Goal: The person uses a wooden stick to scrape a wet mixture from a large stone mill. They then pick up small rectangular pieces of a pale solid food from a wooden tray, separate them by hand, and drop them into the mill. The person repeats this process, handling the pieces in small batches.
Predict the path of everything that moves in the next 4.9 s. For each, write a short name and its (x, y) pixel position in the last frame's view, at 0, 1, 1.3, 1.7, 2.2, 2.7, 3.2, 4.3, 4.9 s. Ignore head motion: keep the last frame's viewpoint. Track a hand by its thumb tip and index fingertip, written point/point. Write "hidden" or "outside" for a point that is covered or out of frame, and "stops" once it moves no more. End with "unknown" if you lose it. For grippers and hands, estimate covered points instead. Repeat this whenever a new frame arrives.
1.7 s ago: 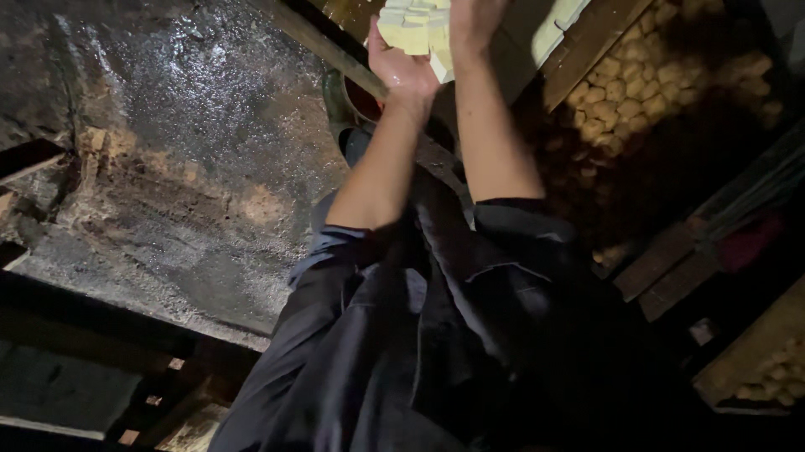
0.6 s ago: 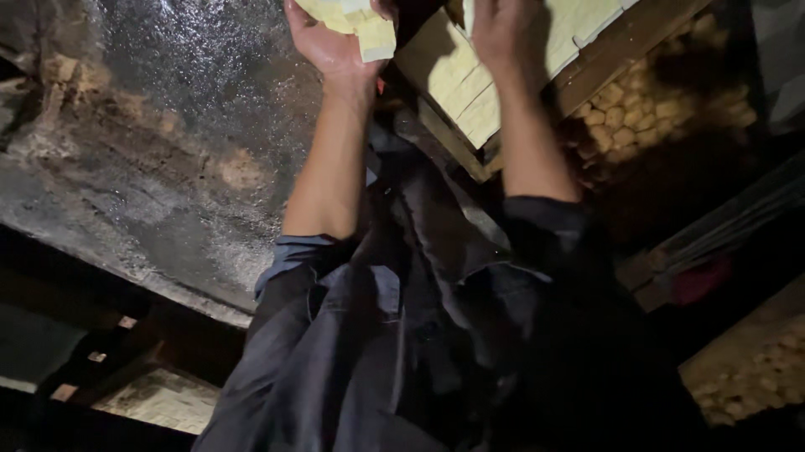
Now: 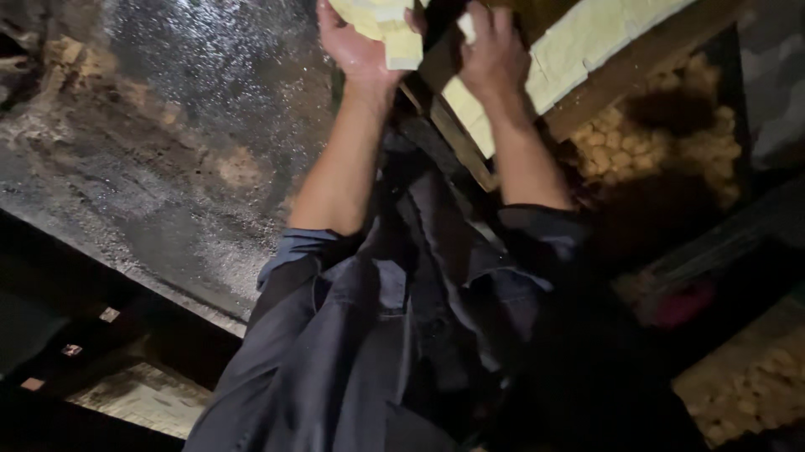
handful of pale tofu pieces: (382, 20) outside outside outside outside hidden hidden hidden hidden
few pale tofu pieces: hidden (446, 27) (476, 18) outside outside outside outside hidden hidden
left hand: outside outside outside outside outside outside outside (482, 83)/(492, 61) (471, 90)/(473, 68)
right hand: (464, 44)/(475, 2) (420, 3)/outside outside outside outside outside outside (477, 73)/(487, 59) unknown

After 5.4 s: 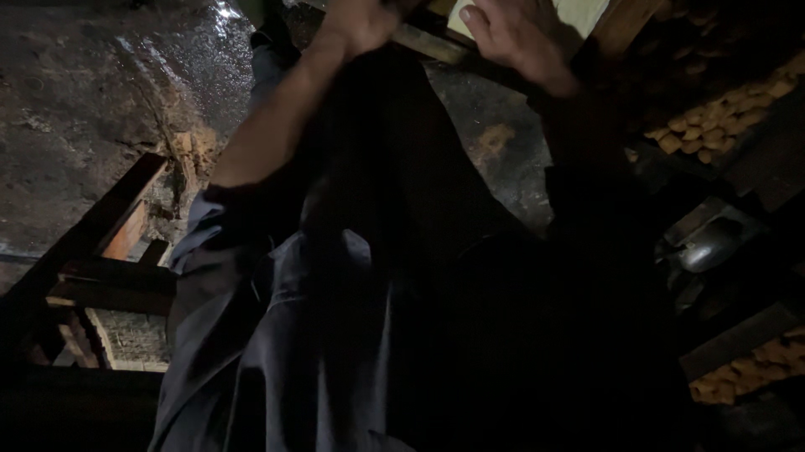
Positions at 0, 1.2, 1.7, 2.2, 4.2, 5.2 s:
right hand: (469, 16)/(473, 15) outside outside outside unknown

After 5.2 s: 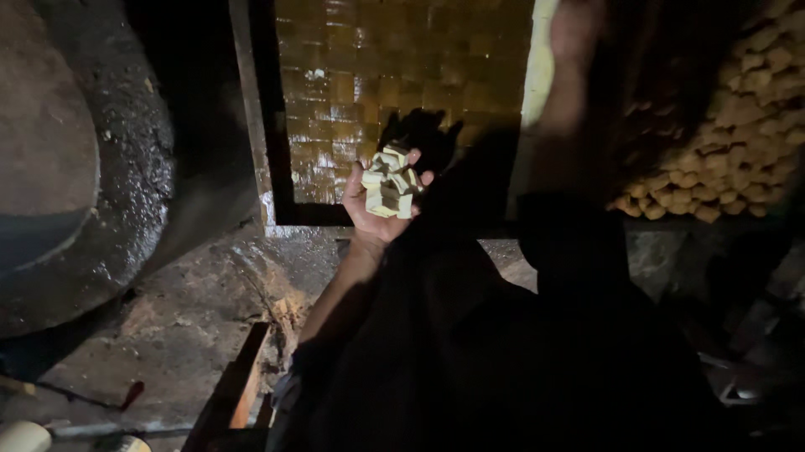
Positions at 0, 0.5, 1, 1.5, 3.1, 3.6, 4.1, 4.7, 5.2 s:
handful of pale tofu pieces: (390, 183) (313, 212) (141, 215) hidden hidden hidden hidden hidden hidden
handful of pale tofu pieces: hidden outside (442, 69) (386, 152) (336, 184) (339, 194) (310, 204) (113, 215) hidden
handful of pale tofu pieces: hidden hidden hidden hidden hidden hidden hidden (537, 99) (423, 125)
left hand: (351, 161)/(397, 144) (266, 205)/(297, 170) (92, 220)/(118, 193) (192, 169)/(177, 141) (294, 155)/(325, 145) (295, 161)/(327, 152) (266, 180)/(295, 165) (67, 223)/(81, 196) (123, 163)/(98, 140)
right hand: outside outside (425, 51)/(434, 14) (322, 133)/(319, 88) unknown

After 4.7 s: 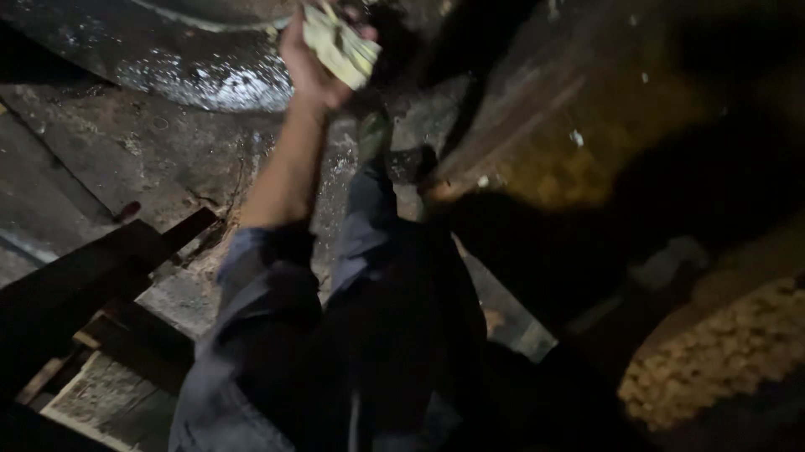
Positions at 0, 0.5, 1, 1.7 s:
handful of pale tofu pieces: (668, 264) (592, 212) (524, 110) (536, 168)
left hand: (302, 11)/(339, 6) (430, 32)/outside (496, 75)/(534, 80) (524, 122)/(560, 167)
right hand: (661, 214)/(693, 214) (580, 206)/(609, 192) (491, 117)/(586, 83) unknown

